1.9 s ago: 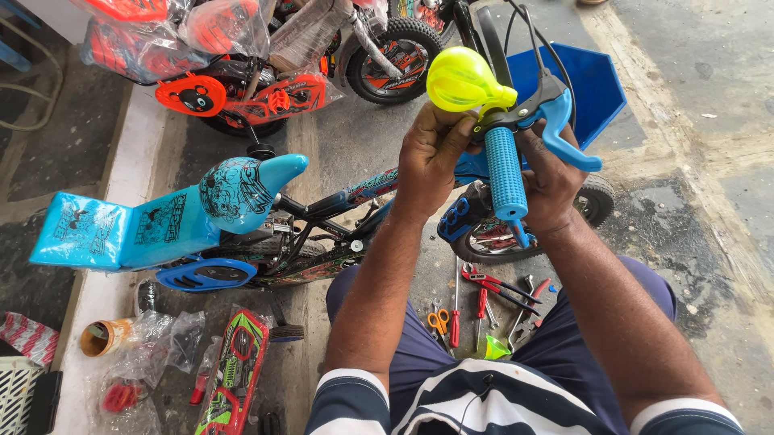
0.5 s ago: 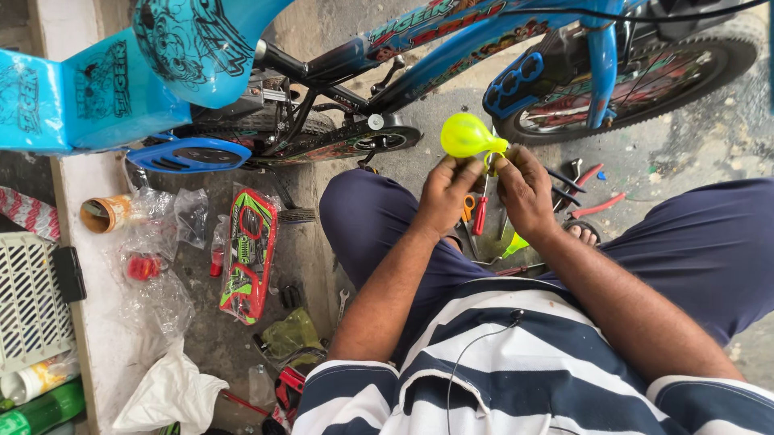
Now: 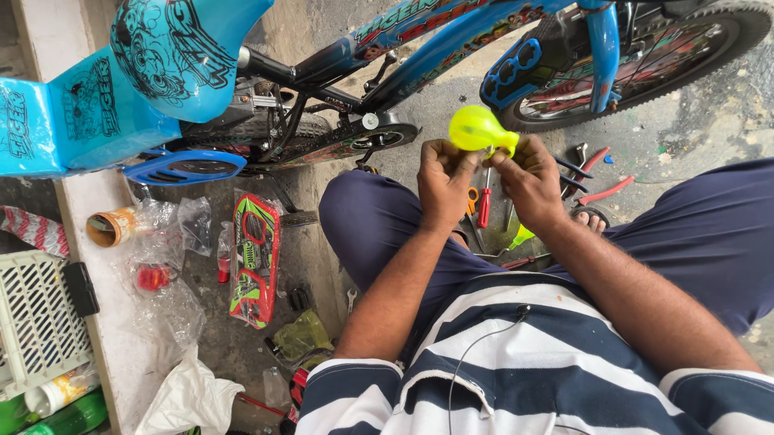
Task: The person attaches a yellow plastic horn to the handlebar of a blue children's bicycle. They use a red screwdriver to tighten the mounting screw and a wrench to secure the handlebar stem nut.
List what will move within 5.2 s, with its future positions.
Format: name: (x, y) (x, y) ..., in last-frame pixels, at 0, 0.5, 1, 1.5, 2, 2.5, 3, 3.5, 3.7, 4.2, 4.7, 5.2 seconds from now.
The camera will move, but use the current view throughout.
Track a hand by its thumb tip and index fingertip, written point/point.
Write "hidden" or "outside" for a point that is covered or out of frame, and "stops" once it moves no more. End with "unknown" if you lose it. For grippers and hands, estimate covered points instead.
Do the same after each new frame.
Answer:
yellow horn squeeze bulb with clamp: (479, 130) (514, 135) (538, 137) (540, 133) (546, 136) (535, 147) (540, 129) (547, 130) (528, 130) (458, 131) (491, 162) (545, 172)
small dark blue horn reed: hidden hidden hidden hidden hidden hidden hidden hidden hidden (501, 150) (555, 147) (618, 163)
left hand: (474, 154)/(457, 148) (485, 155)/(468, 119) (479, 155)/(471, 118) (467, 149)/(451, 126) (447, 147)/(452, 121) (437, 133)/(461, 118) (510, 134)/(478, 93) (508, 150)/(485, 93) (482, 132)/(471, 87) (401, 113)/(436, 93) (491, 163)/(474, 157) (482, 195)/(477, 174)
right hand: (498, 155)/(500, 148) (506, 163)/(493, 145) (489, 164)/(487, 161) (503, 156)/(490, 156) (490, 173)/(480, 179) (475, 194)/(481, 186) (491, 171)/(486, 150) (498, 164)/(489, 148) (499, 165)/(486, 149) (503, 160)/(490, 145) (562, 153)/(555, 133) (632, 168)/(624, 158)

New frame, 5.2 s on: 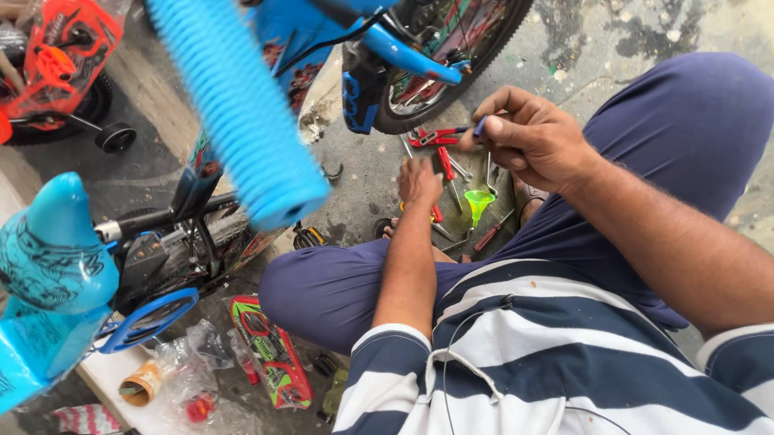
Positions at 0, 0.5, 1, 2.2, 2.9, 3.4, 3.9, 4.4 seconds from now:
yellow horn squeeze bulb with clamp: (411, 178) (416, 193) stops
yellow-green horn funnel: (478, 204) (499, 208) (489, 196) (412, 143) (414, 143) (410, 143) (417, 154) (418, 156)
small dark blue horn reed: (480, 126) (482, 147) (499, 108) (473, 131) (477, 133) (467, 132) stops
left hand: (443, 176)/(428, 160) (507, 227)/(508, 171) (481, 203)/(478, 194) (426, 156)/(421, 134) (431, 157)/(406, 119) (422, 153)/(402, 121) (428, 159)/(415, 129) (428, 154)/(423, 130)
right hand: (494, 123)/(484, 117) (491, 159)/(491, 138) (504, 124)/(513, 104) (473, 140)/(476, 126) (482, 139)/(479, 125) (471, 144)/(470, 122) (473, 142)/(478, 127) (464, 148)/(469, 127)

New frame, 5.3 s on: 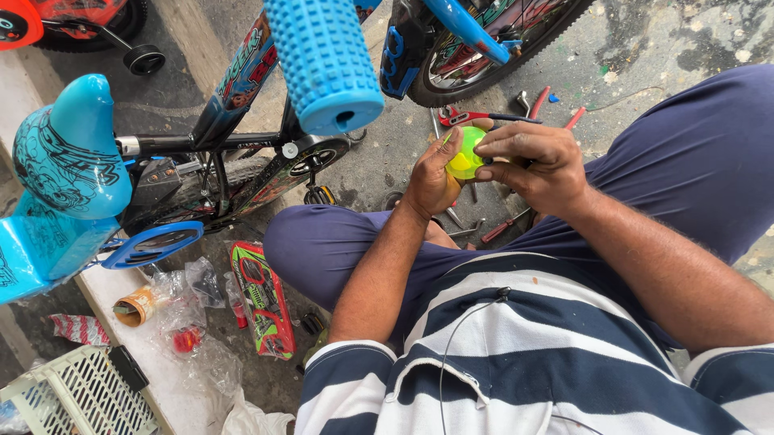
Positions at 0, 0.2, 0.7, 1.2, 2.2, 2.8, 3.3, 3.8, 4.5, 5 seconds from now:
yellow horn squeeze bulb with clamp: hidden hidden (432, 181) (432, 181) (432, 181) (432, 181) (432, 181) (450, 172) (441, 133) (430, 146)
yellow-green horn funnel: (466, 151) (467, 150) (518, 347) (486, 328) (433, 199) (410, 179) (358, 133) (365, 118) (362, 134) (371, 135)
small dark blue horn reed: hidden hidden hidden hidden hidden hidden (393, 114) (405, 111) (402, 135) hidden
left hand: (451, 129)/(486, 123) (451, 131)/(485, 121) (481, 353)/(554, 306) (459, 330)/(516, 277) (416, 198)/(410, 167) (387, 176)/(388, 154) (342, 121)/(350, 109) (354, 105)/(354, 89) (358, 122)/(346, 99) (365, 120)/(363, 100)
right hand: (481, 176)/(481, 152) (477, 184)/(480, 159) (620, 256)/(638, 222) (652, 208)/(640, 176) (490, 183)/(500, 173) (463, 173)/(476, 168) (452, 162)/(451, 142) (459, 185)/(453, 151) (461, 157)/(456, 98) (451, 168)/(440, 113)

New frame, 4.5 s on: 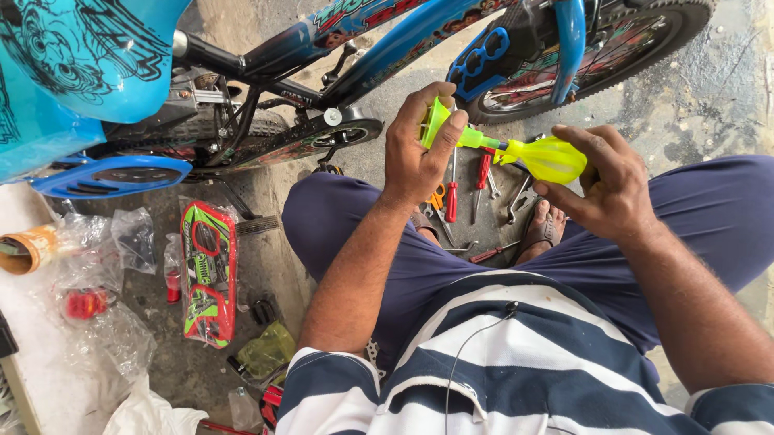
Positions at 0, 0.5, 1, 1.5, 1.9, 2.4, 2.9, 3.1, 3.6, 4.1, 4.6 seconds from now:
yellow horn squeeze bulb with clamp: (548, 158) (533, 167) (531, 170) (559, 159) (535, 177) (545, 177) (511, 189) (521, 202) (514, 131) outside outside
yellow-green horn funnel: (455, 130) (460, 135) (461, 139) (513, 88) (478, 104) (489, 99) (470, 99) (486, 84) outside outside hidden
left hand: (460, 117)/(449, 88) (464, 117)/(462, 96) (467, 126)/(465, 96) (430, 122)/(431, 79) (482, 129)/(465, 84) (487, 155)/(498, 130) (486, 153)/(499, 135) (490, 149)/(507, 131) (523, 26)/outside outside unknown
right hand: (537, 186)/(557, 129) (520, 194)/(543, 138) (513, 196)/(543, 143) (543, 174)/(560, 143) (539, 182)/(527, 154) (584, 188)/(525, 167) (513, 186)/(513, 159) (502, 186)/(513, 154) (546, 39)/(588, 10) outside outside

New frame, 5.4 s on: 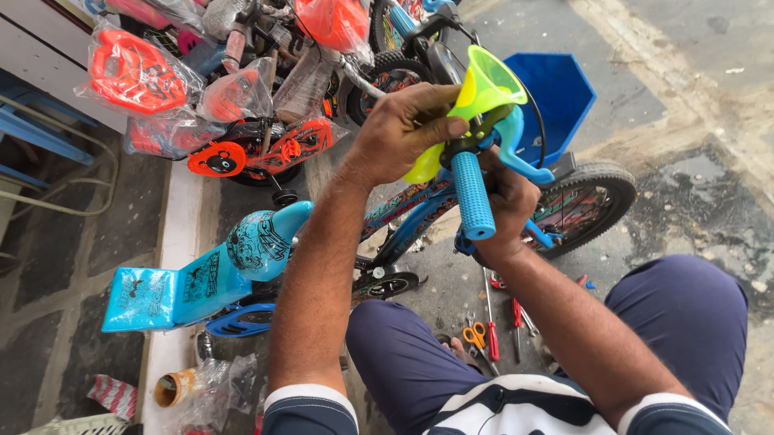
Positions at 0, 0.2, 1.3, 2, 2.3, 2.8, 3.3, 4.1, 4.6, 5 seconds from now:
yellow horn squeeze bulb with clamp: (424, 164) (424, 162) (396, 159) (397, 157) (405, 153) (415, 155) stops
yellow-green horn funnel: (486, 87) (483, 84) (451, 83) (448, 77) (467, 71) (479, 76) (484, 80) stops
left hand: (463, 128)/(472, 94) (464, 126)/(468, 91) (424, 165)/(426, 143) (428, 152)/(433, 137) (441, 157)/(443, 136) (449, 161)/(447, 135) (454, 164)/(454, 133) stops
right hand: (468, 166)/(485, 144) (461, 168)/(477, 146) (468, 161)/(473, 158) (499, 190)/(491, 165) (550, 215)/(541, 196) (534, 192)/(522, 172) (488, 146)/(490, 137) (486, 152)/(484, 139) (487, 144)/(510, 128) (485, 144)/(508, 128)

